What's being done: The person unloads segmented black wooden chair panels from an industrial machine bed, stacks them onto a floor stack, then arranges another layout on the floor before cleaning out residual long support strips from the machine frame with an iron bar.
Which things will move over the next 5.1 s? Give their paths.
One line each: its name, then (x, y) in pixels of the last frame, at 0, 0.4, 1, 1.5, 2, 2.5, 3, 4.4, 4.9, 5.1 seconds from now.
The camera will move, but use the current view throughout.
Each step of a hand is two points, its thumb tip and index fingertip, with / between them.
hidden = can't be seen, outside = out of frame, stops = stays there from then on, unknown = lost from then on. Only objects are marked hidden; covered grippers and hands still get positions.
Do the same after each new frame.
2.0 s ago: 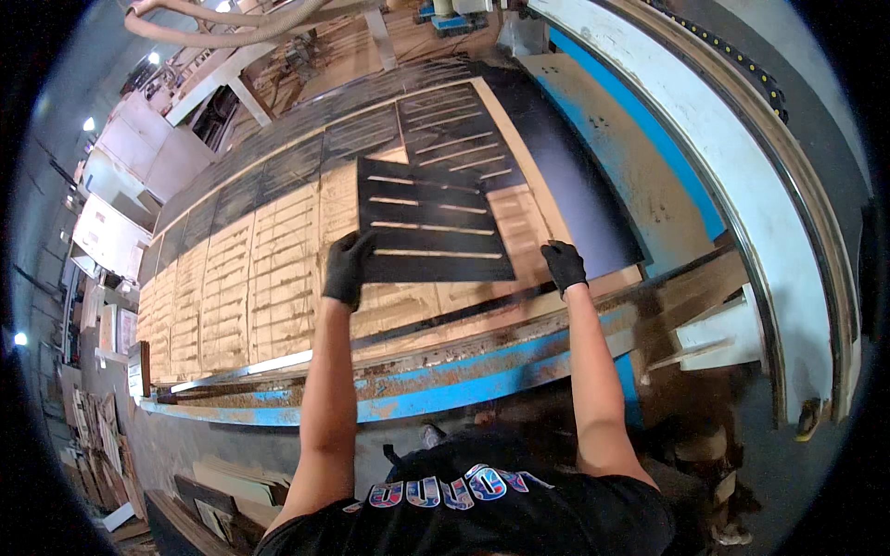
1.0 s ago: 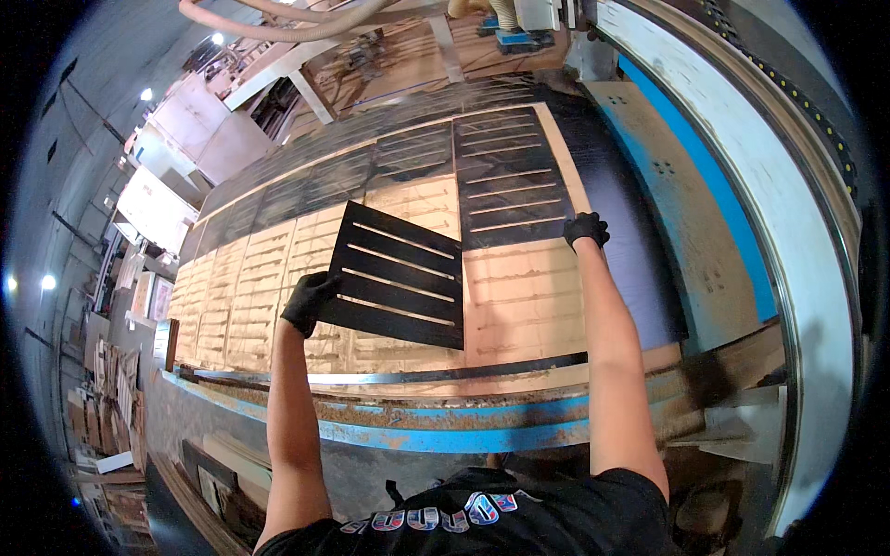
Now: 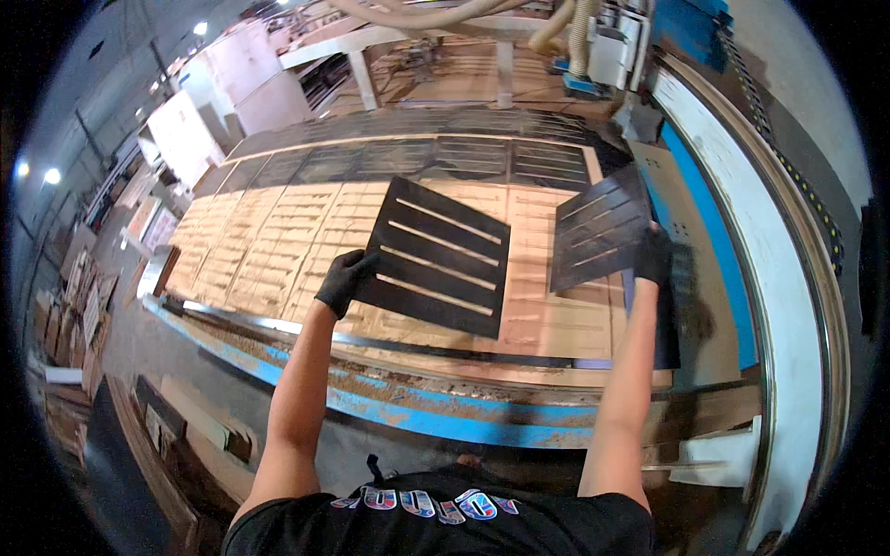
black slotted wooden panel: (438, 257) (320, 279) (202, 384) hidden hidden hidden hidden hidden hidden hidden
black slotted wooden panel: (601, 229) (443, 262) (213, 357) (165, 373) (128, 351) (115, 317) (112, 274) (126, 258) (131, 261) (135, 268)
stack of black slotted panels: (159, 271) (159, 271) (159, 271) (159, 271) (159, 271) (159, 271) (159, 271) (162, 273) (168, 274) (175, 279)
left hand: (376, 256)/(380, 262) (276, 321)/(284, 320) (207, 408)/(212, 403) (183, 417)/(187, 413) (141, 394)/(146, 390) (127, 357)/(132, 354) (114, 308)/(118, 305) (157, 276)/(162, 273) (160, 283)/(163, 282) (163, 279)/(171, 283)
right hand: (649, 225)/(651, 224) (592, 287)/(588, 272) (289, 321)/(291, 317) (214, 331)/(215, 331) (167, 320)/(167, 320) (153, 297)/(154, 295) (156, 271)/(159, 267) (172, 288)/(177, 291) (178, 291)/(186, 291) (189, 296)/(197, 296)

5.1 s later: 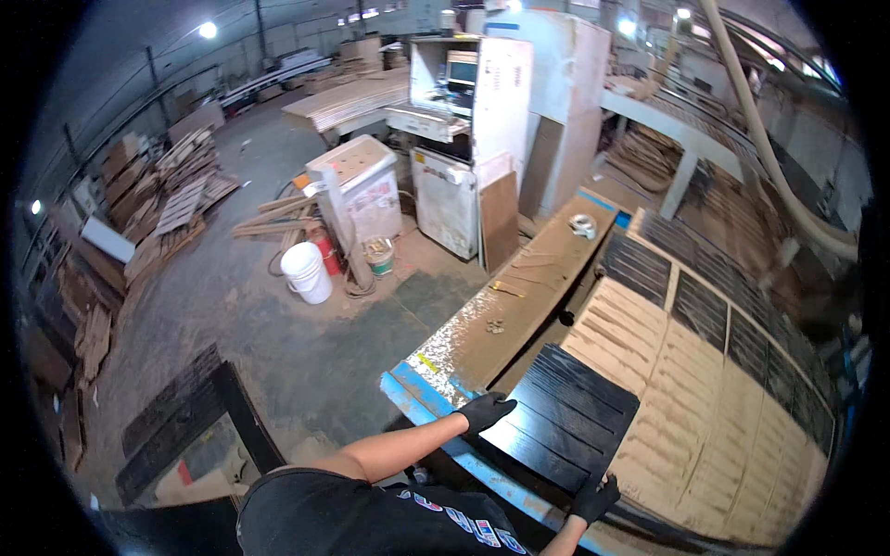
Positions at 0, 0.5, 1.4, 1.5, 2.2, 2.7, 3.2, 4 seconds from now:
black slotted wooden panel: (560, 420) (576, 424) (492, 371) (457, 355) (283, 293) (228, 334) (238, 379) (233, 391)
stack of black slotted panels: (560, 423) (573, 428) (489, 372) (454, 355) (277, 295) (222, 332) (234, 374) (229, 385)
left hand: (516, 403)/(503, 396) (538, 403)/(531, 419) (429, 378)/(428, 396) (393, 361)/(397, 380) (247, 308)/(263, 321) (224, 354)/(231, 354) (238, 396)/(244, 392) (237, 408)/(242, 405)
right hand: (599, 474)/(612, 475) (629, 468)/(634, 465) (574, 371)/(576, 379) (541, 352)/(547, 359) (322, 255)/(331, 261) (230, 299)/(241, 304) (229, 363)/(238, 359) (225, 370)/(231, 370)

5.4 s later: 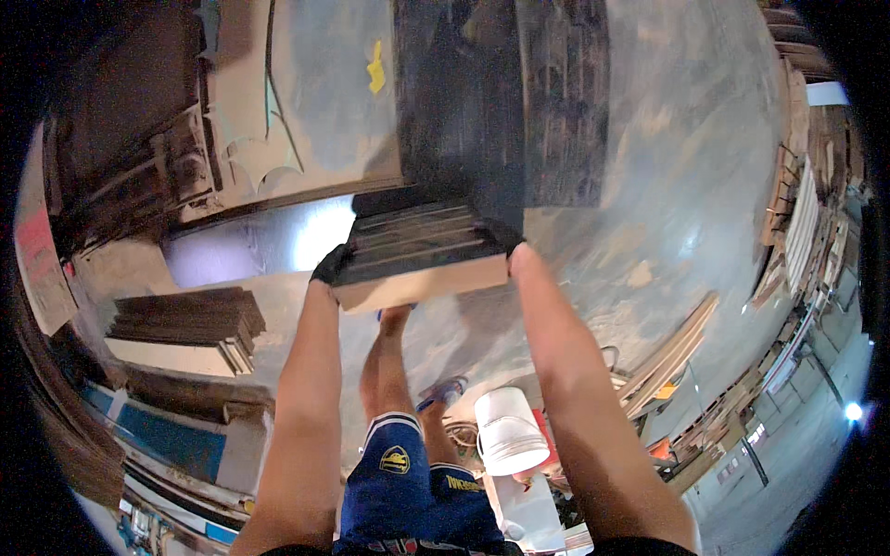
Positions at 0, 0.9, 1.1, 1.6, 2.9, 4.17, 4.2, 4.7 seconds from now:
black slotted wooden panel: (414, 236) (815, 216) (849, 166) hidden hidden hidden hidden hidden
stack of black slotted panels: (419, 254) (815, 216) (849, 166) hidden hidden hidden hidden hidden
right hand: (480, 209)/(469, 215) (803, 260)/(789, 226) (844, 220)/(834, 187) unknown

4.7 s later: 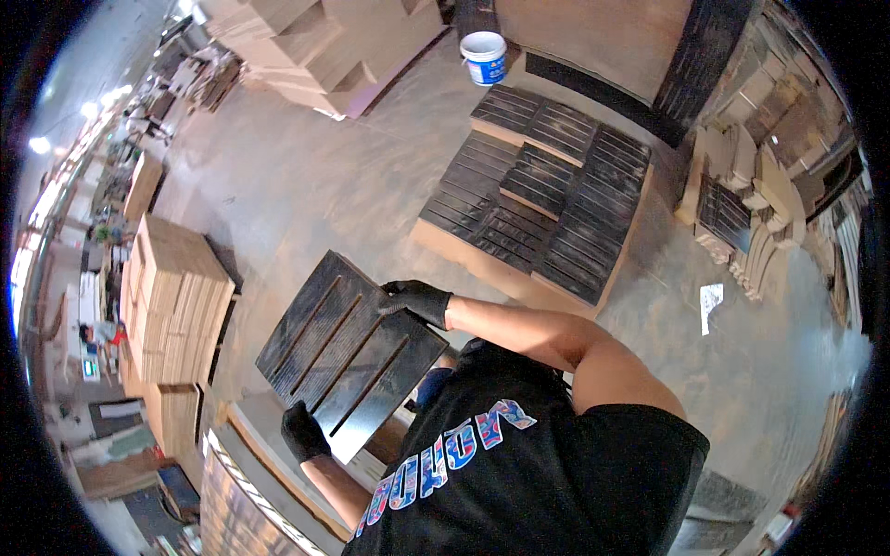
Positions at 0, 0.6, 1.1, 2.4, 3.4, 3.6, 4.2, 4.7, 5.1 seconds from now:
black slotted wooden panel: (350, 354) (355, 204) (401, 141) (522, 204) (543, 207) (546, 207) (553, 208) (553, 209) (549, 219)
stack of black slotted panels: (350, 354) (343, 192) (398, 130) (520, 172) (541, 176) (544, 177) (548, 175) (548, 176) (546, 192)
left hand: (301, 415)/(303, 406) (295, 207)/(299, 208) (350, 132)/(358, 131) (501, 181)/(501, 181) (519, 190)/(520, 190) (526, 190)/(527, 192) (536, 188)/(539, 193) (533, 178)/(531, 173) (542, 126)/(541, 128)
right hand: (382, 311)/(374, 302) (405, 204)/(412, 191) (440, 145)/(445, 142) (556, 230)/(556, 231) (529, 236)/(530, 245) (530, 236)/(537, 239) (539, 242)/(545, 242) (536, 242)/(544, 240) (529, 242)/(536, 237)

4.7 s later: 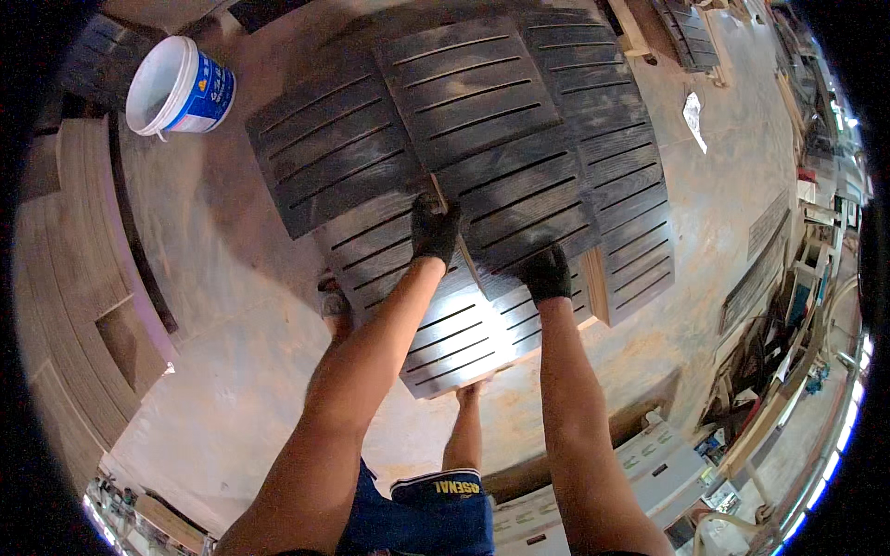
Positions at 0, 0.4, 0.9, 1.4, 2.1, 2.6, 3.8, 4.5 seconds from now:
black slotted wooden panel: (517, 206) (495, 200) (521, 204) (515, 203) (516, 201) (528, 207) (471, 303) (380, 274)
stack of black slotted panels: (517, 206) (495, 200) (520, 203) (516, 203) (517, 200) (516, 209) stops
left hand: (460, 202)/(438, 191) (365, 94)/(358, 94) (423, 108)/(403, 100) (438, 76)/(420, 41) (418, 59)/(418, 23) (470, 165)/(465, 150) (391, 283)/(383, 266) (293, 262)/(293, 258)
right hand: (528, 260)/(531, 244) (510, 258)/(507, 240) (538, 273)/(531, 257) (533, 267)/(530, 249) (530, 258)/(529, 246) (531, 267)/(529, 262) (479, 362)/(460, 354) (385, 331)/(386, 319)

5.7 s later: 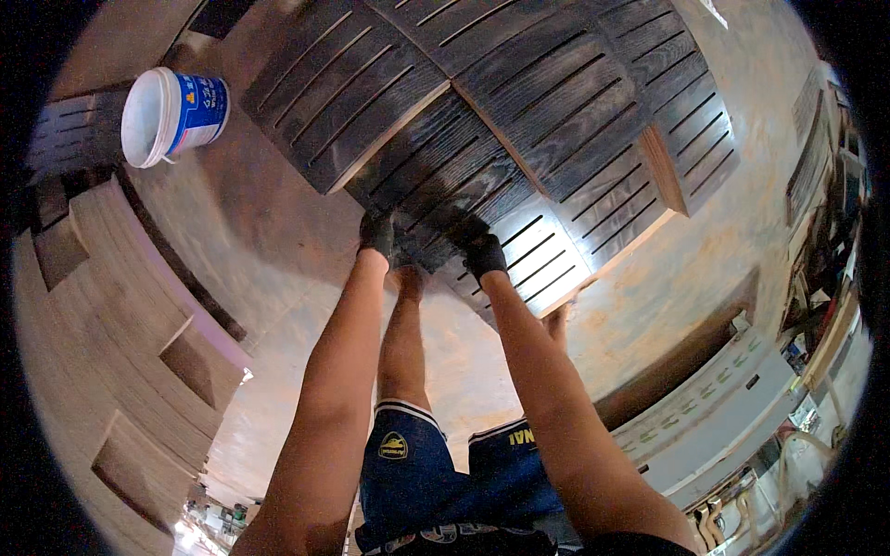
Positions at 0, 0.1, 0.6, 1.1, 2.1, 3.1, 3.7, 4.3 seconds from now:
black slotted wooden panel: (438, 181) (454, 184) (457, 182) (450, 180) (455, 186) hidden hidden hidden
left hand: (392, 202)/(396, 199) (405, 209)/(411, 207) (404, 205)/(429, 205) (419, 172)/(398, 182) (325, 406)/(270, 397) (686, 205)/(669, 191) (813, 171)/(807, 155) (783, 140)/(772, 129)
right hand: (464, 231)/(466, 227) (488, 232)/(493, 226) (550, 193)/(556, 169) (547, 198)/(550, 168) (648, 379)/(643, 377) (682, 398)/(679, 395) (720, 347)/(718, 346) (807, 269)/(804, 269)

